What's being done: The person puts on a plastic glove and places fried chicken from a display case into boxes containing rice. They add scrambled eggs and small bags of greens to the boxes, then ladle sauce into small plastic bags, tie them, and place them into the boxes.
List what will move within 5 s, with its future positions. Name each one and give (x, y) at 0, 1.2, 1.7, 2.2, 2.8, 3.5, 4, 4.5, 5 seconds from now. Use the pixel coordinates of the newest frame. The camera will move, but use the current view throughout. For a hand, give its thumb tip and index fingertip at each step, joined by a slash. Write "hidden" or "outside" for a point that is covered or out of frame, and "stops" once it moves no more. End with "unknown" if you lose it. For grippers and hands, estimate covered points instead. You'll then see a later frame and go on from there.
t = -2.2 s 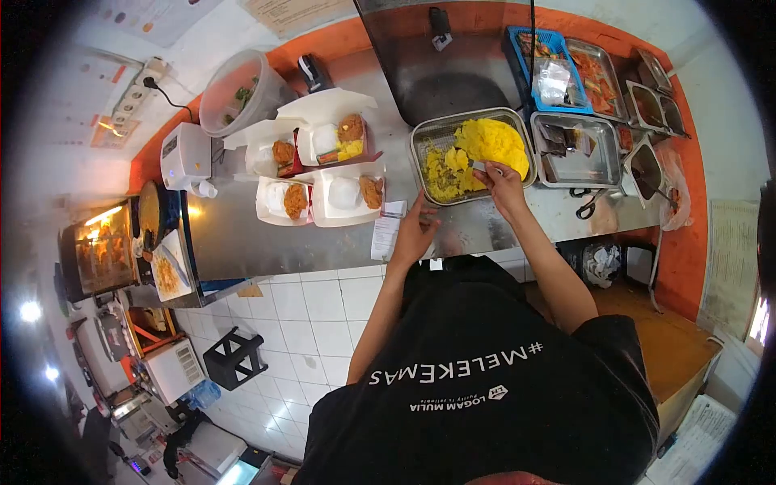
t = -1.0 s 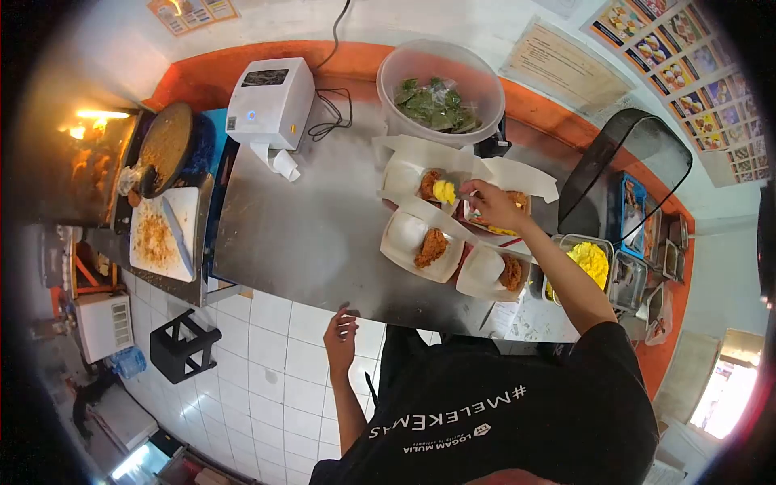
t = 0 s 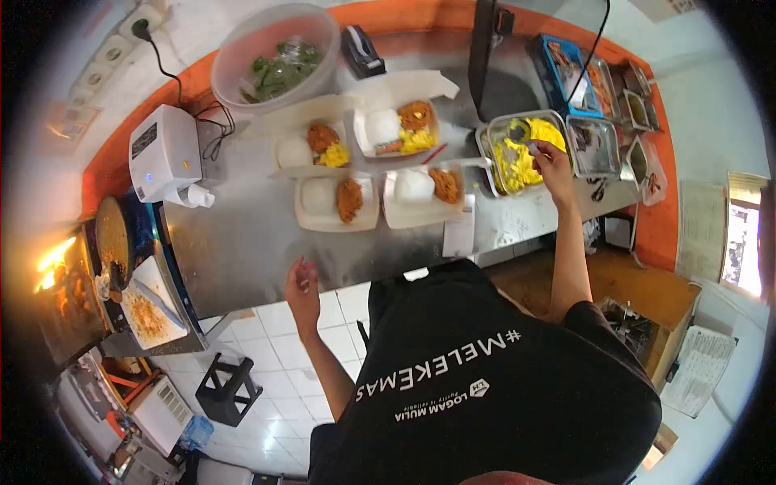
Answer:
metal serving scoop: (521, 136) (521, 169) stops
bunch of small bags of greens: hidden hidden hidden hidden (271, 31) (244, 214) (252, 241) (241, 240) (302, 249)
small bag of greens: hidden hidden hidden hidden hidden (357, 180) (307, 209) stops
small bag of greens: hidden hidden hidden hidden hidden hidden (326, 225) (393, 113) (393, 113)
left hand: (314, 270)/(303, 257) (379, 210)/(369, 202) (376, 204)/(369, 202) (304, 56)/(304, 44) (281, 41)/(270, 32) (265, 199)/(260, 199) (267, 238)/(260, 231) (258, 232)/(252, 228) (321, 248)/(317, 244)
right hand: (533, 152)/(528, 143) (470, 234)/(458, 225) (474, 225)/(463, 218) (500, 259)/(498, 254) (505, 283)/(501, 277) (335, 183)/(330, 168) (295, 237)/(289, 226) (272, 216)/(265, 191) (345, 248)/(344, 249)

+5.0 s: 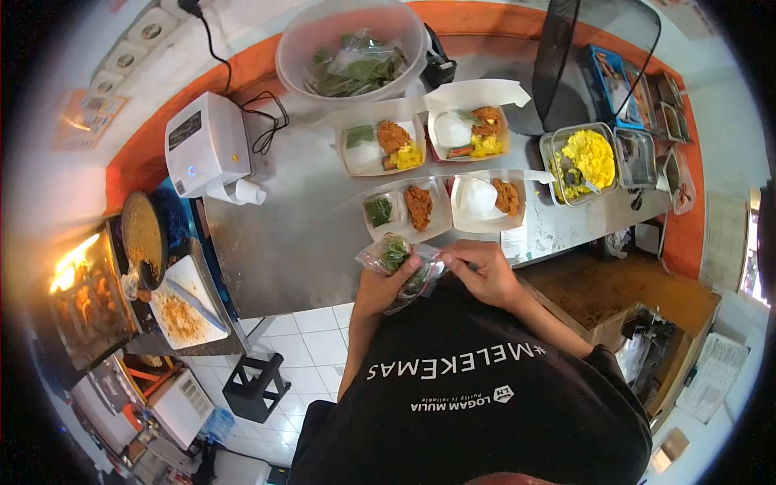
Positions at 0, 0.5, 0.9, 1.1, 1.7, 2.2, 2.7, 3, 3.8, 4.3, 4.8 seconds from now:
bunch of small bags of greens: (394, 257) (373, 254) (411, 256) (336, 175) hidden hidden hidden hidden hidden hidden hidden
small bag of greens: (429, 264) (482, 191) (460, 193) stops
small clear plastic sauce bag: hidden hidden hidden hidden hidden hidden (638, 104) (617, 96) (647, 223) (597, 325) (580, 359)
left hand: (417, 257)/(410, 253) (394, 249)/(389, 250) (425, 249)/(422, 246) (357, 164)/(355, 165) (380, 108)/(367, 99) (462, 292)/(446, 279) (511, 357)/(509, 349) (522, 359)/(518, 353) (644, 233)/(636, 212) (590, 329)/(582, 322) (574, 367)/(566, 364)
right hand: (445, 259)/(441, 258) (515, 208)/(518, 193) (439, 287)/(430, 241) (461, 273)/(453, 244) (565, 265)/(563, 263) (626, 207)/(622, 205) (633, 116)/(635, 114) (617, 97)/(616, 93) (654, 209)/(643, 202) (601, 310)/(595, 304) (593, 338)/(592, 326)

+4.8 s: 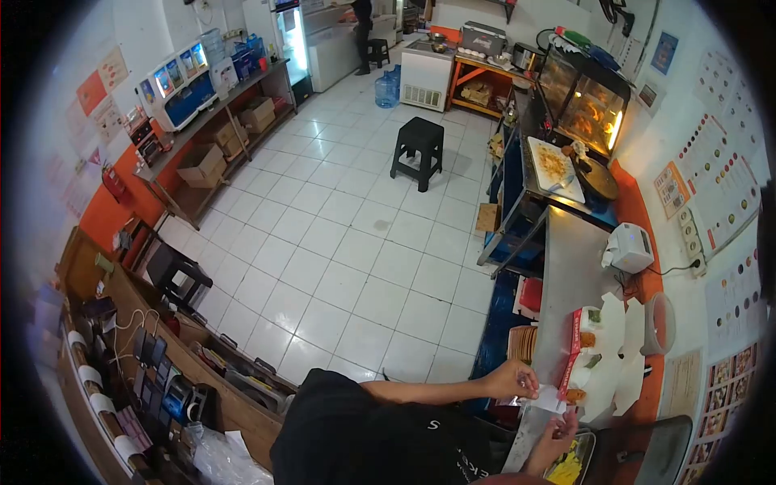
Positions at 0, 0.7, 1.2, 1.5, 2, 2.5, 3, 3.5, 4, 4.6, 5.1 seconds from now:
small clear plastic sauce bag: (546, 401) (526, 431) (519, 422) (527, 423) outside outside outside outside outside outside outside
left hand: (535, 397)/(535, 392) (524, 436)/(528, 428) (521, 420)/(521, 416) (517, 420)/(520, 416) outside outside outside outside outside outside outside
right hand: (556, 415)/(560, 415) (535, 434)/(528, 432) (515, 429)/(511, 438) (520, 426)/(519, 433) outside/(525, 484) outside outside outside outside stops

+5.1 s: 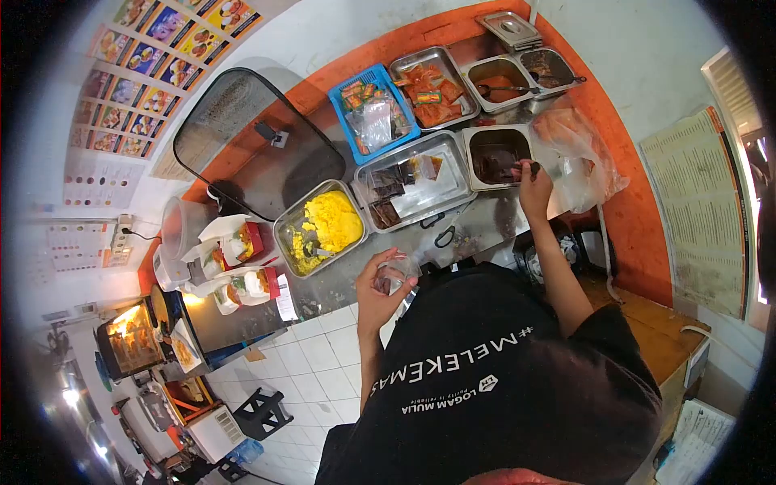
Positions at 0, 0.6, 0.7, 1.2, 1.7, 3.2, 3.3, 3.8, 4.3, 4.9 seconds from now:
small clear plastic sauce bag: (390, 278) (393, 288) (393, 291) (398, 293) (402, 290) (409, 263) (414, 244) (471, 144) (510, 134) (521, 130)
long-handled sauce ladle: (513, 167) (505, 181) (510, 175) (513, 172) (519, 168) (525, 184) (525, 180) (555, 141) (562, 131) (577, 132)
left hand: (414, 281)/(394, 247) (416, 294)/(392, 260) (417, 296)/(394, 263) (421, 300)/(399, 267) (426, 293)/(402, 260) (430, 270)/(413, 237) (434, 253)/(419, 219) (483, 155)/(475, 128) (529, 142)/(520, 119) (537, 143)/(528, 110)
right hand: (527, 162)/(520, 164) (513, 180)/(509, 178) (520, 176)/(517, 173) (528, 171)/(524, 167) (531, 161)/(526, 161) (545, 186)/(543, 184) (548, 187)/(547, 185) (584, 162)/(581, 162) (599, 155)/(601, 150) (620, 153)/(615, 151)

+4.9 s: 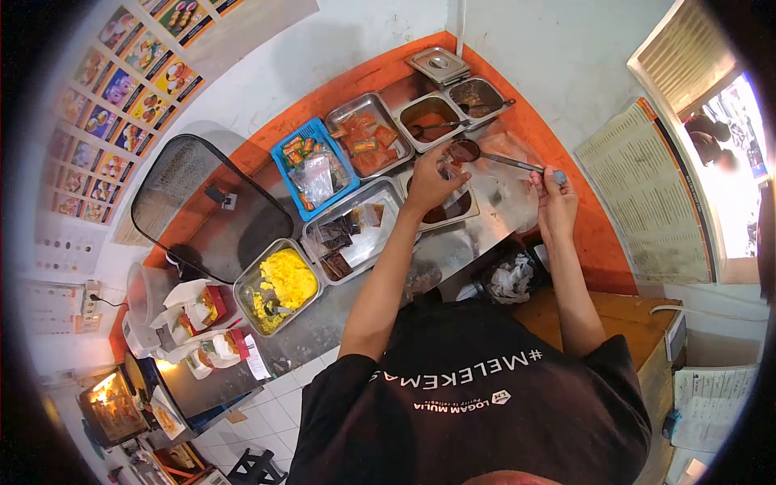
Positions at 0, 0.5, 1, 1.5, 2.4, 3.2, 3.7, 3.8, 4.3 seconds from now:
small clear plastic sauce bag: (451, 167) (458, 161) (462, 157) (464, 157) (435, 249) (252, 365) (216, 378) (222, 382) (214, 382)
left hand: (468, 178)/(456, 146) (470, 172)/(459, 142) (472, 164)/(462, 132) (475, 165)/(463, 130) (412, 279)/(389, 227) (221, 388)/(204, 379) (196, 397)/(184, 388) (199, 394)/(188, 386) (199, 391)/(193, 386)
right hand: (551, 169)/(546, 168) (559, 169)/(554, 164) (551, 182)/(550, 176) (552, 190)/(553, 186) (426, 264)/(415, 232) (242, 361)/(241, 357) (209, 381)/(205, 380) (209, 383)/(205, 381) (199, 392)/(194, 389)

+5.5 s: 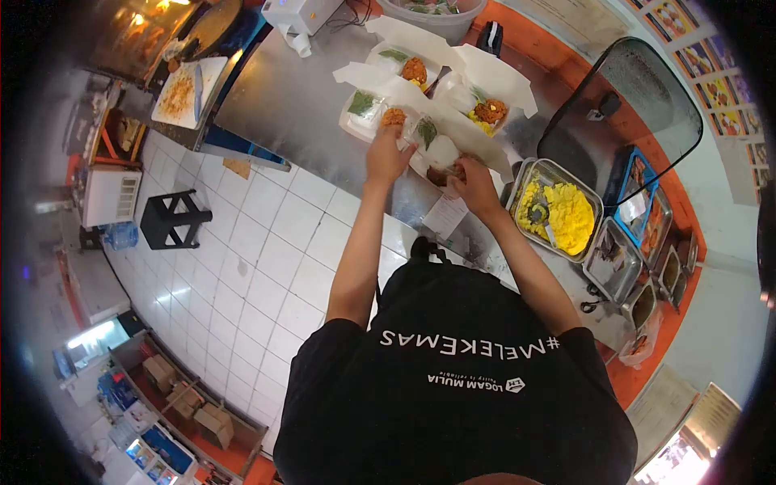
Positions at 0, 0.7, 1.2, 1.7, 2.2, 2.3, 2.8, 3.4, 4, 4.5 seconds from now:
small clear plastic sauce bag: hidden (420, 128) (467, 242) (496, 274) (593, 331) (601, 329) (607, 346) (619, 358) (599, 354) (587, 361)
long-handled sauce ladle: hidden hidden hidden hidden hidden hidden (650, 348) (650, 348) (644, 332) (650, 330)
left hand: (411, 144)/(400, 132) (419, 148)/(421, 134) (459, 252)/(465, 208) (485, 290)/(478, 277) (592, 342)/(590, 335) (598, 336)/(599, 328) (611, 345)/(614, 341) (618, 357)/(623, 355) (597, 358)/(609, 345) (585, 366)/(596, 354)
right hand: (453, 175)/(457, 172) (522, 245)/(519, 241) (474, 255)/(477, 244) (514, 276)/(520, 262) (596, 330)/(593, 325) (605, 330)/(601, 325) (610, 347)/(606, 344) (620, 362)/(622, 362) (637, 333)/(634, 331) (642, 327)/(643, 322)

